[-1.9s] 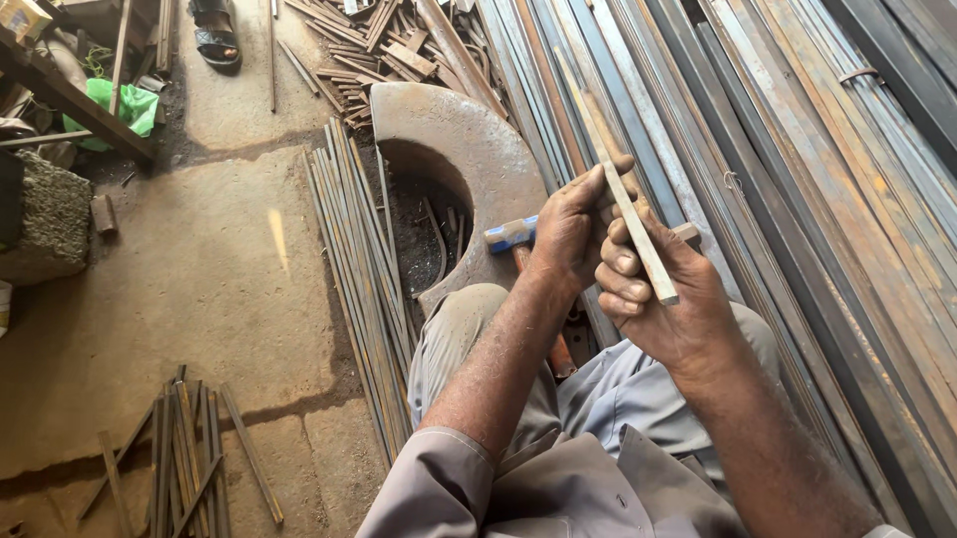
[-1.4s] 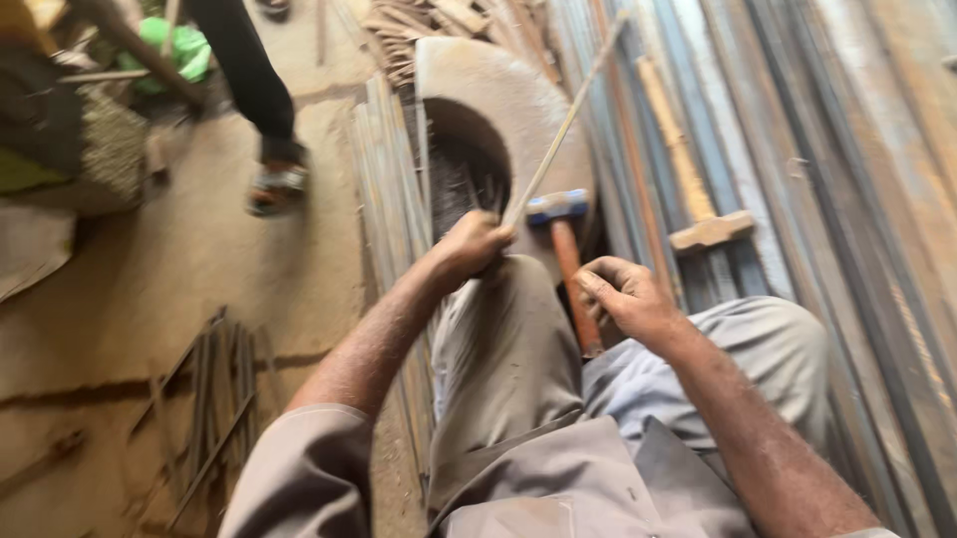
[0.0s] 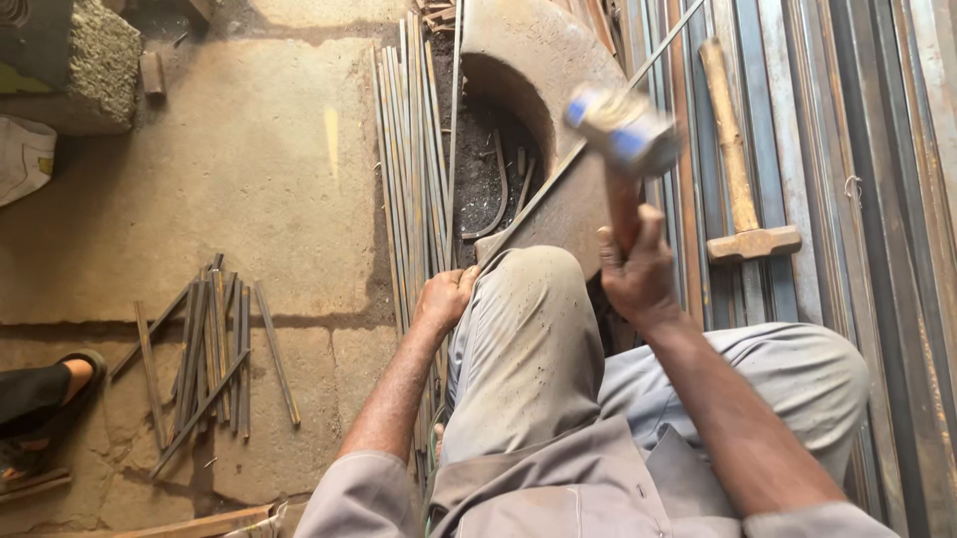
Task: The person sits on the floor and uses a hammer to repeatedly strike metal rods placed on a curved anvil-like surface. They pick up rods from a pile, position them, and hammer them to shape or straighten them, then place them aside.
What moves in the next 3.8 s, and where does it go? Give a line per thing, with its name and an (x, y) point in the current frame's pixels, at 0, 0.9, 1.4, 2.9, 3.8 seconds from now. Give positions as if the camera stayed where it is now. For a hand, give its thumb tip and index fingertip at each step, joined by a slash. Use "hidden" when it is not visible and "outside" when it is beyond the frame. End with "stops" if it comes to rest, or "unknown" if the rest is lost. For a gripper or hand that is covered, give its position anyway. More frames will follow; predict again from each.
long thin metal rod: (565, 164) (603, 155) (801, 162) (570, 163) (547, 179)
blue-headed hammer with orange handle: (624, 187) (608, 267) (608, 267) (608, 249) (593, 259)
left hand: (474, 270)/(468, 286) (534, 239)/(538, 251) (788, 187)/(800, 205) (469, 287)/(470, 269) (431, 324)/(429, 341)
right hand: (605, 235)/(628, 216) (624, 299)/(633, 279) (842, 314)/(787, 274) (596, 257)/(598, 263) (581, 278)/(599, 279)

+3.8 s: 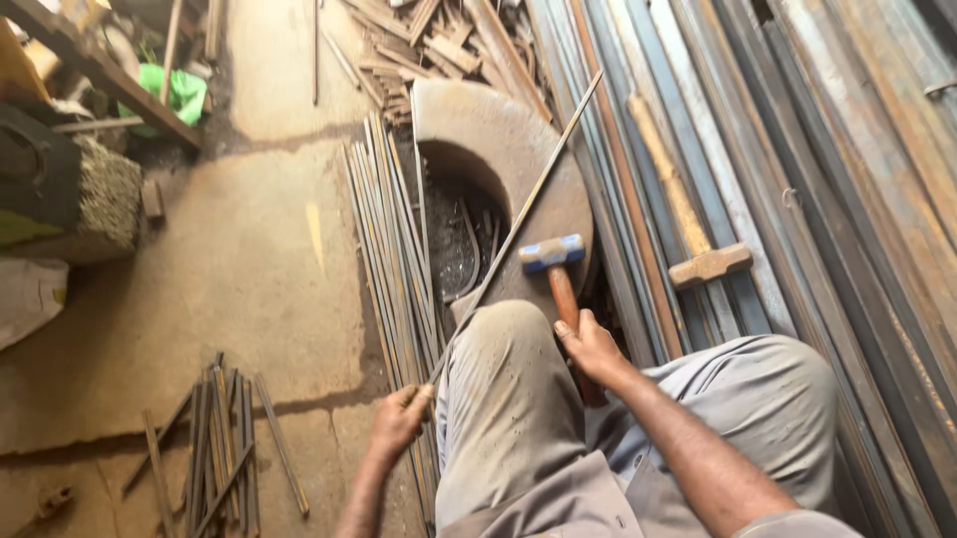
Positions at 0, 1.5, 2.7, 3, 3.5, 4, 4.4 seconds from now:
long thin metal rod: (511, 236) (428, 331) (444, 347) (453, 334) (449, 333) (442, 372) (456, 343)
blue-headed hammer with orange handle: (565, 303) (561, 305) (610, 166) (593, 197) (570, 211) (576, 329) (587, 286)
left hand: (423, 389)/(424, 406) (353, 442)/(359, 458) (372, 452)/(371, 464) (380, 450)/(380, 468) (378, 447)/(378, 482) (408, 423)/(397, 446) (427, 405)/(430, 428)
right hand: (560, 323)/(578, 321) (401, 383)/(401, 361) (593, 212)/(609, 191) (582, 231)/(595, 227) (570, 247)/(590, 233) (570, 332)/(565, 336) (583, 299)/(586, 307)

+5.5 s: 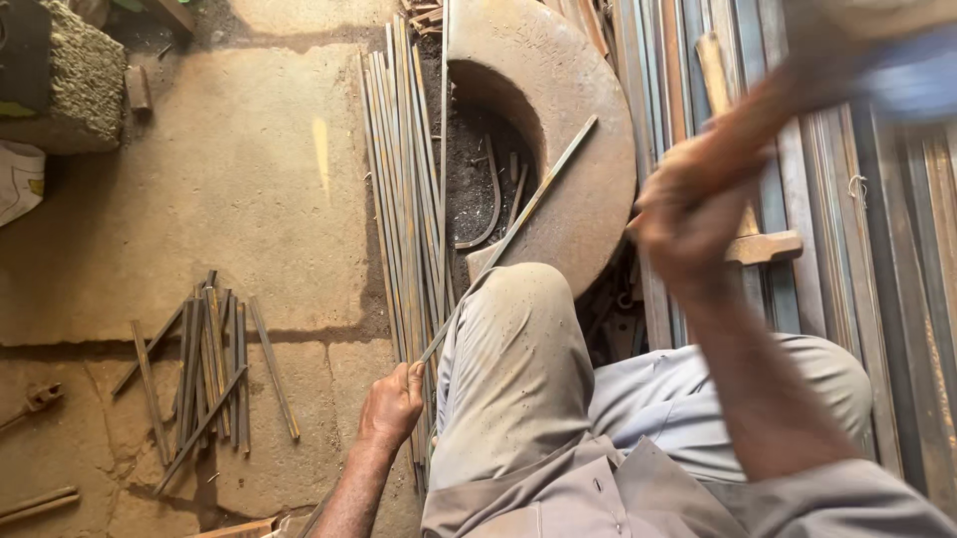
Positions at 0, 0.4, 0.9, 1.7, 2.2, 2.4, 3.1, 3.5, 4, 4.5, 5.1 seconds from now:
long thin metal rod: (453, 315) (449, 321) (451, 311) (442, 326) (436, 326) (437, 332) (445, 325) (445, 327) (485, 255) (507, 200) (692, 206)
blue-headed hammer with orange handle: (778, 105) (636, 141) (661, 150) (584, 230) (588, 200) (608, 182) (591, 212) (605, 187) (588, 275) (588, 278) (648, 343)
left hand: (418, 366)/(415, 383) (412, 371)/(405, 387) (430, 347)/(418, 361) (412, 375)/(400, 382) (404, 382)/(390, 392) (397, 399)/(383, 410) (422, 367)/(406, 379) (428, 368)/(412, 380) (443, 331)/(433, 330) (414, 330)/(412, 342) (681, 212)/(690, 221)
right hand: (670, 171)/(700, 136) (620, 216)/(635, 204) (630, 218)/(648, 205) (585, 271)/(600, 242) (589, 233)/(605, 218) (605, 231)/(620, 209) (590, 247)/(607, 233) (605, 253)/(620, 232) (580, 295)/(580, 305) (577, 297)/(600, 270) (717, 332)/(660, 327)

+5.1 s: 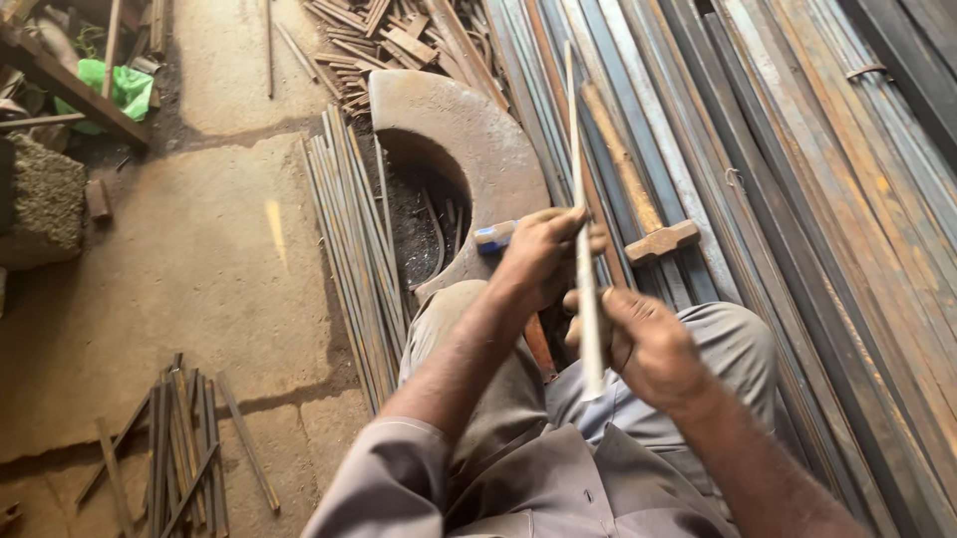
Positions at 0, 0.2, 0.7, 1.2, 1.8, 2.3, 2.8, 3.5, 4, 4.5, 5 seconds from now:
long thin metal rod: (579, 202) (617, 188) (621, 178) (525, 202) (443, 294) (447, 295) (445, 293) (434, 318) (429, 323) (421, 341) (423, 344)
blue-headed hammer with orange handle: (520, 299) (520, 299) (520, 299) (520, 299) (511, 283) (494, 198) (520, 255) (509, 206) (534, 289) (527, 289) (500, 201)
left hand: (577, 211)/(588, 219) (601, 171)/(624, 176) (598, 160)/(627, 159) (520, 207)/(524, 218) (360, 440)/(368, 453) (363, 446)/(369, 460) (362, 454)/(365, 462) (355, 474)/(356, 498) (338, 477)/(339, 519) (336, 508)/outside (339, 510)/outside
right hand: (617, 294)/(574, 302) (663, 248)/(607, 256) (671, 217)/(624, 234) (543, 313)/(533, 331) (521, 311)/(538, 294) (527, 254)/(536, 241) (533, 292)/(542, 292) (530, 251)/(545, 229) (535, 315)/(540, 320) (531, 307)/(537, 309) (523, 236)/(537, 222)

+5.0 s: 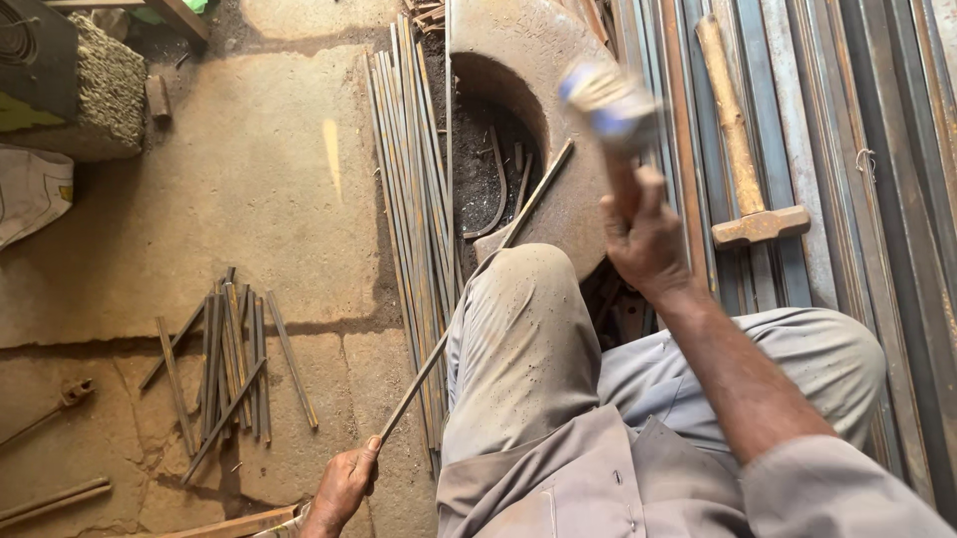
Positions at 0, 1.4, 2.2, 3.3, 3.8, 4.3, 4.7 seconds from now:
long thin metal rod: (470, 293) (619, 185) (761, 148) (569, 154) (567, 167) (527, 179) (350, 284)
blue-headed hammer with orange handle: (625, 172) (683, 319) (683, 319) (604, 250) (587, 218) (611, 242) (610, 240)
left hand: (373, 440)/(370, 478) (623, 231)/(625, 240) (757, 155)/(789, 134) (468, 294)/(474, 291) (468, 295)/(473, 289) (442, 391)/(444, 393) (381, 470)/(388, 475)
right hand: (609, 201)/(628, 187) (653, 322)/(623, 321) (876, 243)/(792, 251) (587, 263)/(594, 264) (597, 240)/(613, 224) (611, 266)/(625, 263) (612, 266)/(635, 258)

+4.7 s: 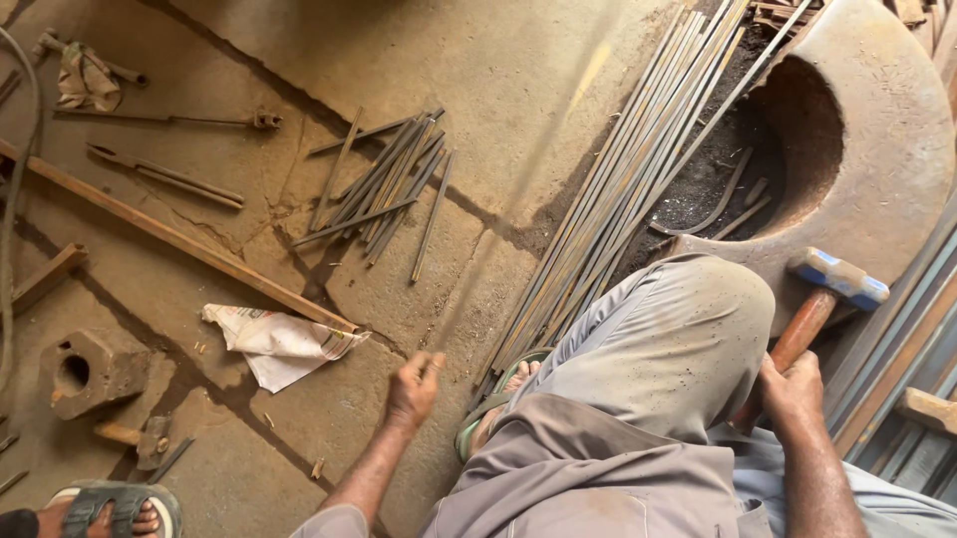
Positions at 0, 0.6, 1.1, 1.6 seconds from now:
long thin metal rod: (516, 194) (421, 157) stops
left hand: (440, 356)/(439, 363) (470, 283)/(465, 287) (584, 283)/(581, 287) (579, 275)/(574, 280)
right hand: (759, 351)/(783, 360) (759, 366)/(785, 375) (744, 371)/(775, 380) (733, 363)/(768, 374)

